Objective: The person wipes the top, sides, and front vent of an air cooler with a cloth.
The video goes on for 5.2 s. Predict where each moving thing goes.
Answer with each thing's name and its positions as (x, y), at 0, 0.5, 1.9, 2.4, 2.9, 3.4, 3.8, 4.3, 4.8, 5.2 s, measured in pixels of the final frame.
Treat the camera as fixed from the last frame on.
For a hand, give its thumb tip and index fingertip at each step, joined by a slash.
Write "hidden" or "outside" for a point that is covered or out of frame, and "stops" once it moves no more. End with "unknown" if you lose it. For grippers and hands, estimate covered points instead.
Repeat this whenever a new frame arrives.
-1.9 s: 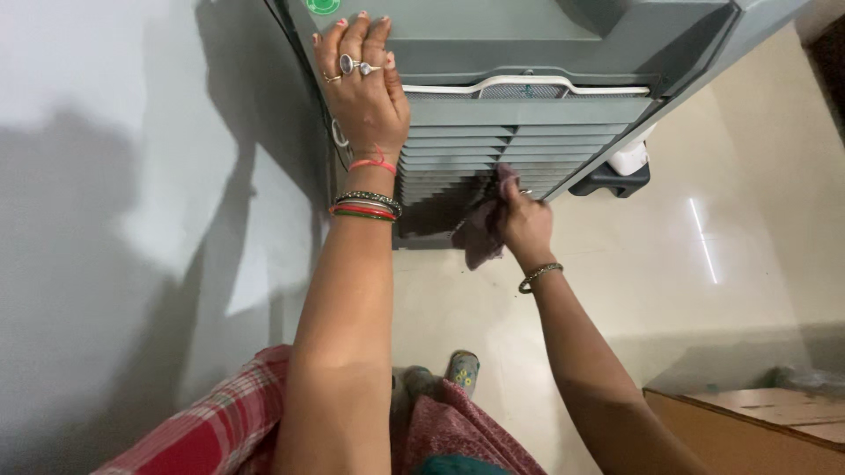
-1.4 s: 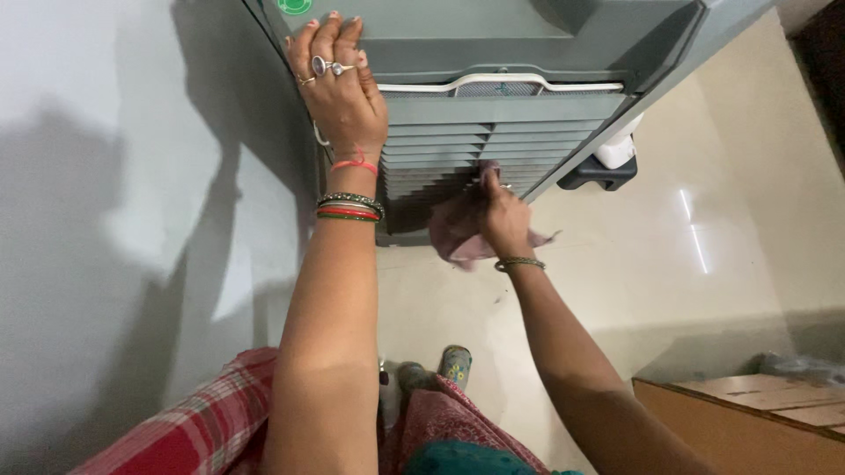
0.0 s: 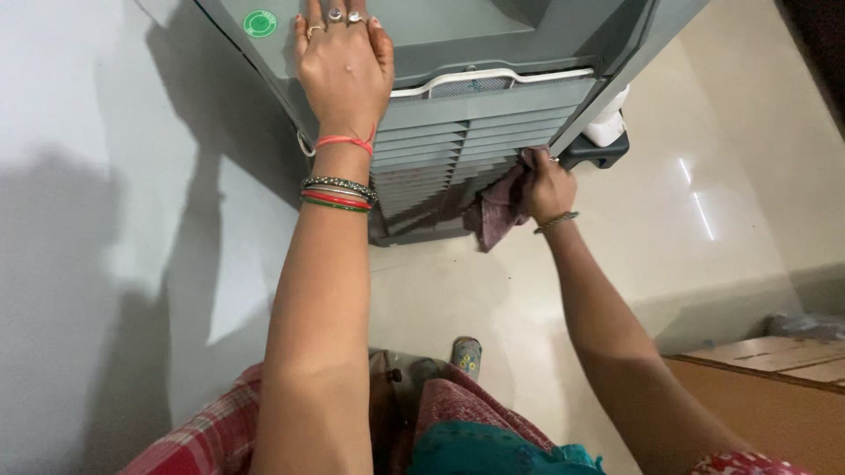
mauve cleaning cloth: (503, 202) (475, 203) (497, 201) (483, 208) (452, 215) (439, 223) (444, 224) (441, 220) (450, 197) (479, 208)
left hand: (372, 21)/outside (371, 19)/(356, 11) (371, 17)/(358, 13) (370, 15)/(360, 24) (369, 13)/(355, 26) (364, 14)/(350, 25) (360, 19)/outside (366, 14)/(355, 26) (365, 12)/(356, 18) (379, 38)/outside
right hand: (531, 170)/(534, 147) (511, 180)/(516, 156) (525, 171)/(539, 149) (525, 182)/(530, 161) (496, 186)/(494, 161) (453, 190)/(458, 166) (457, 199)/(458, 174) (459, 191)/(457, 167) (460, 195)/(466, 163) (512, 179)/(519, 152)

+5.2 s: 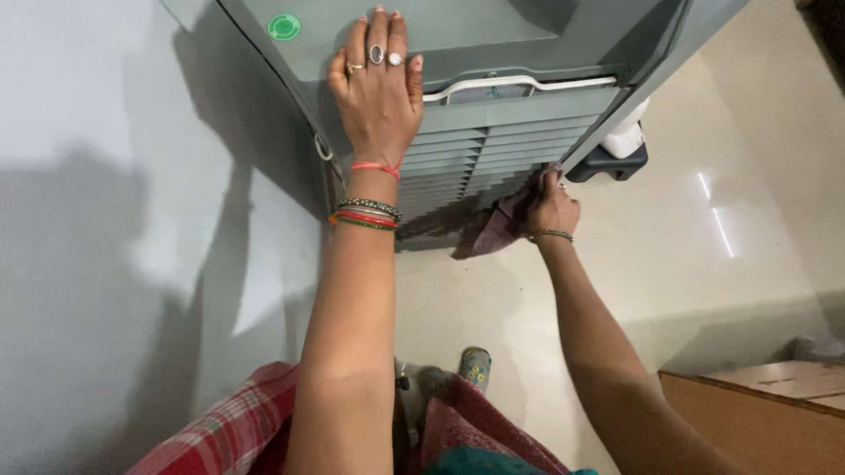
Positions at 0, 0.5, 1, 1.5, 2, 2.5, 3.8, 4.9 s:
mauve cleaning cloth: (503, 222) (503, 216) (471, 226) (436, 248) (425, 251) (420, 265) (410, 226) (439, 228)
left hand: (417, 55)/(395, 15) (415, 58)/(396, 15) (410, 64)/(392, 24) (414, 70)/(396, 36) (411, 71)/(393, 33) (410, 70)/(393, 29) (395, 72)/(387, 26) (393, 74)/(384, 22)
right hand: (538, 194)/(546, 167) (539, 186)/(552, 160) (520, 196)/(519, 175) (455, 221)/(464, 190) (419, 202)/(436, 174) (400, 218)/(408, 207) (421, 204)/(419, 182) (449, 207)/(460, 185)

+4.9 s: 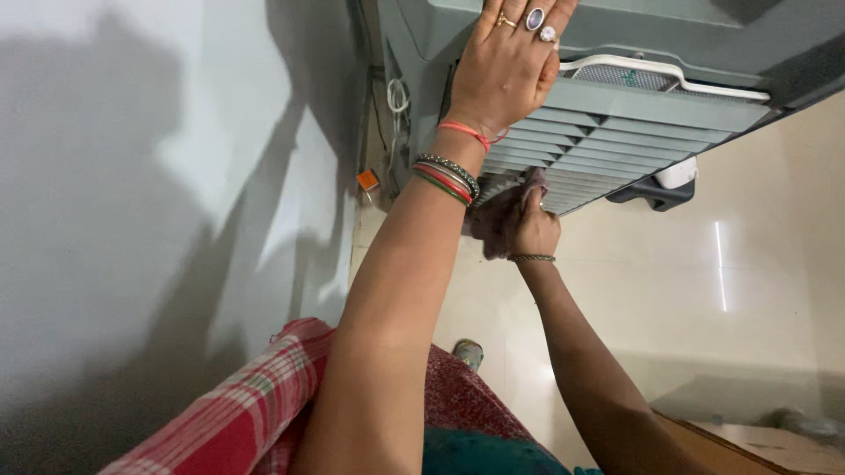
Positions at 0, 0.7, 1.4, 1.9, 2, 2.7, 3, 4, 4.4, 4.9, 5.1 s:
mauve cleaning cloth: (499, 220) (482, 213) (495, 223) (473, 216) (490, 220) (492, 223) (513, 224) (511, 222) (554, 226) (549, 224) (506, 226)
right hand: (517, 202)/(537, 184) (501, 203)/(515, 181) (514, 208)/(529, 177) (483, 194)/(497, 173) (507, 197)/(526, 173) (519, 211)/(545, 190) (533, 202)/(546, 180) (545, 202)/(558, 178) (597, 207)/(620, 184) (582, 203)/(605, 181) (538, 206)/(554, 176)

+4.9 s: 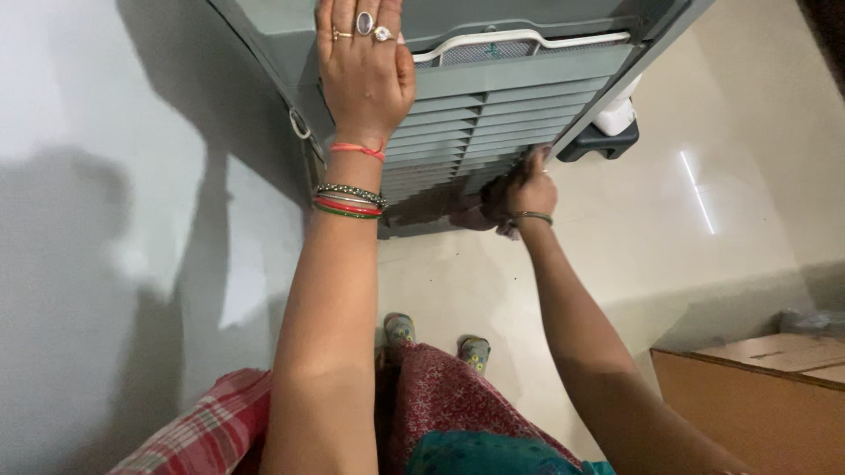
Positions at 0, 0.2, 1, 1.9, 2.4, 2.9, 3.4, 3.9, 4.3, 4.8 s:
mauve cleaning cloth: (491, 205) (451, 220) (516, 207) (482, 212) (480, 211) (482, 209) (482, 205) (439, 223) (477, 233) (466, 213)
right hand: (513, 175)/(525, 147) (473, 191)/(477, 159) (474, 197)/(475, 164) (495, 181)/(499, 158) (508, 174)/(514, 154) (529, 169)/(537, 152) (528, 174)/(531, 153) (461, 192)/(462, 162) (484, 199)/(486, 172) (511, 180)/(512, 157)

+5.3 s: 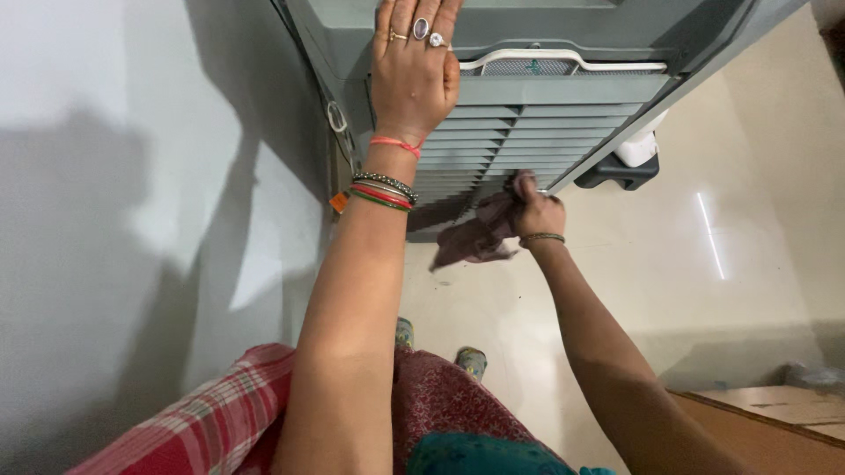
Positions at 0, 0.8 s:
mauve cleaning cloth: (479, 231) (461, 230)
right hand: (514, 206)/(520, 179) (476, 211)/(484, 183)

